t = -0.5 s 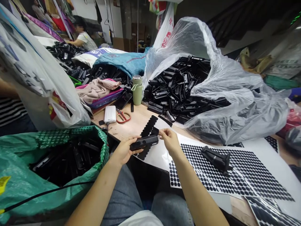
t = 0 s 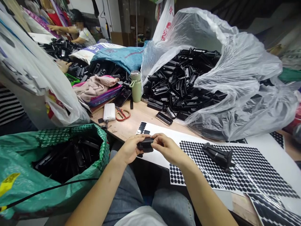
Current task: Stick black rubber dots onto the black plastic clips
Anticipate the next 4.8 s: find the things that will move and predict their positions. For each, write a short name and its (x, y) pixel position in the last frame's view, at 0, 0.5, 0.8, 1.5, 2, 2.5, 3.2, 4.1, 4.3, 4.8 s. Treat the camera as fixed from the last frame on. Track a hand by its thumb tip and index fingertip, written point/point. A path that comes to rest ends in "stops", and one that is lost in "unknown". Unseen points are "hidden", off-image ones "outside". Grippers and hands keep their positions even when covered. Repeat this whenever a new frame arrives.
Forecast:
black plastic clip: (146, 145) (150, 148) (151, 149) (162, 147) (163, 148) (164, 145) hidden hidden hidden hidden
black plastic clip: (164, 118) (164, 118) (164, 118) (164, 118) (164, 118) (164, 118) (163, 119) (155, 144) (156, 145) (156, 147)
left hand: (146, 138)/(151, 135) (151, 142)/(156, 139) (151, 143)/(156, 141) (157, 143)/(158, 141) (159, 144)/(161, 141) (157, 142)/(157, 138) (119, 138)/(114, 126) (152, 138)/(153, 138) (153, 140)/(154, 139) (153, 141)/(155, 141)
right hand: (154, 143)/(156, 148) (157, 146)/(158, 150) (157, 146)/(158, 150) (182, 147)/(182, 149) (169, 145)/(169, 149) (165, 146)/(167, 147) (166, 120)/(165, 113) (170, 143)/(170, 148) (170, 145)/(170, 151) (170, 145)/(171, 151)

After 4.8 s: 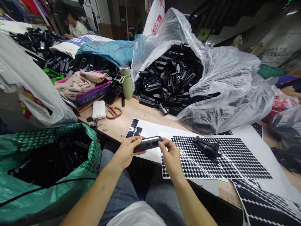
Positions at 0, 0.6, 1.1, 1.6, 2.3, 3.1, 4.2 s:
black plastic clip: hidden hidden hidden hidden hidden (146, 101) (141, 106)
right hand: (161, 141)/(161, 147) (159, 142)/(159, 146) (160, 142)/(160, 147) (172, 137)/(172, 138) (156, 141)/(157, 145) (153, 128)/(157, 127) (160, 93)/(163, 92)

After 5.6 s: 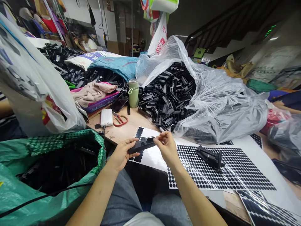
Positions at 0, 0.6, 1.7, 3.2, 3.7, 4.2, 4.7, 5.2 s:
black plastic clip: (142, 145) (154, 154) (155, 154) hidden hidden hidden hidden hidden
black plastic clip: hidden hidden hidden hidden (156, 120) (134, 127) (139, 143) (148, 150)
left hand: (136, 142)/(138, 139) (149, 150)/(151, 148) (151, 151)/(151, 148) unknown
right hand: (155, 139)/(161, 136) (169, 152)/(175, 150) (179, 151)/(180, 150) (150, 142)/(151, 140) unknown

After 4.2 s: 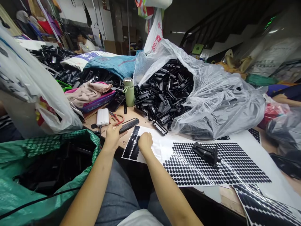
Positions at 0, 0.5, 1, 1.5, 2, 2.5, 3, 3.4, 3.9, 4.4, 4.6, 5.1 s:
black plastic clip: (128, 126) (132, 141) (140, 148) (142, 149) (127, 140) (150, 151) (154, 152) (155, 152) (151, 148) (73, 149) (33, 182) hidden
black plastic clip: (160, 128) (160, 128) (160, 128) (160, 128) (160, 128) (160, 128) (160, 128) (160, 128) (160, 128) (157, 126) (141, 138) (124, 149)
left hand: (122, 124)/(122, 122) (125, 138)/(127, 136) (134, 143)/(136, 141) (136, 144)/(137, 142) (122, 139)/(122, 136) (144, 146)/(146, 145) (152, 149)/(152, 146) (152, 149)/(152, 146) (146, 146)/(146, 143) (92, 143)/(87, 132) (128, 140)/(124, 128) (120, 147)/(118, 144)
right hand: (144, 138)/(144, 135) (150, 134)/(150, 137) (153, 145)/(156, 149) (157, 146)/(158, 149) (161, 139)/(160, 138) (174, 155)/(173, 156) (163, 149)/(162, 152) (162, 150)/(161, 152) (164, 143)/(166, 140) (158, 131)/(156, 127) (148, 135)/(147, 133) (139, 139)/(140, 138)

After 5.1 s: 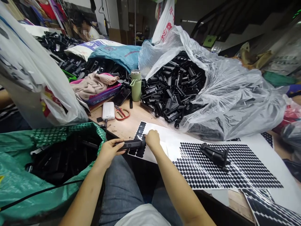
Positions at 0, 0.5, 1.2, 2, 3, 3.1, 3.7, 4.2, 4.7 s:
black plastic clip: (132, 144) (137, 145) (148, 149) (152, 151) (163, 149) (163, 149) (153, 146) hidden hidden
sheet of round black rubber dots: (222, 166) (222, 166) (222, 166) (222, 166) (222, 166) (222, 166) (222, 166) (225, 167) (219, 160)
black tapered plastic stand: (215, 155) (215, 155) (215, 155) (215, 155) (215, 155) (215, 155) (215, 155) (217, 154) (213, 149)
left hand: (127, 142)/(125, 139) (130, 144)/(130, 140) (144, 145)/(148, 142) (148, 147)/(151, 143) (159, 146)/(160, 143) (160, 146)/(160, 143) (142, 146)/(142, 141) (154, 165)/(159, 147) (164, 126)/(163, 120)
right hand: (146, 135)/(147, 134) (146, 135)/(150, 134) (152, 148)/(158, 145) (155, 150)/(159, 150) (173, 148)/(173, 151) (172, 147)/(172, 151) (166, 147)/(169, 147) (187, 188)/(179, 170) (169, 162)/(169, 147)

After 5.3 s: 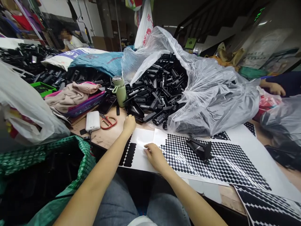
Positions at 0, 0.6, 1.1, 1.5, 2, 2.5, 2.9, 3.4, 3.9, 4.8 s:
black plastic clip: hidden (125, 118) (139, 132) (146, 154) (148, 157) (147, 159) (141, 157) (140, 156) (139, 159) hidden
left hand: (136, 120)/(138, 118) (132, 121)/(130, 119) (132, 130)/(135, 132) (141, 147)/(145, 150) (143, 151)/(146, 154) (142, 152)/(146, 155) (136, 152)/(138, 153) (135, 150)/(137, 151) (138, 151)/(141, 152) (123, 113)/(123, 113)
right hand: (146, 149)/(144, 148) (133, 143)/(131, 144) (160, 141)/(160, 145) (160, 148)/(160, 151) (162, 152)/(162, 156) (162, 153)/(161, 157) (160, 145)/(160, 146) (158, 148)/(158, 151) (146, 153)/(146, 157) (149, 152)/(150, 152)

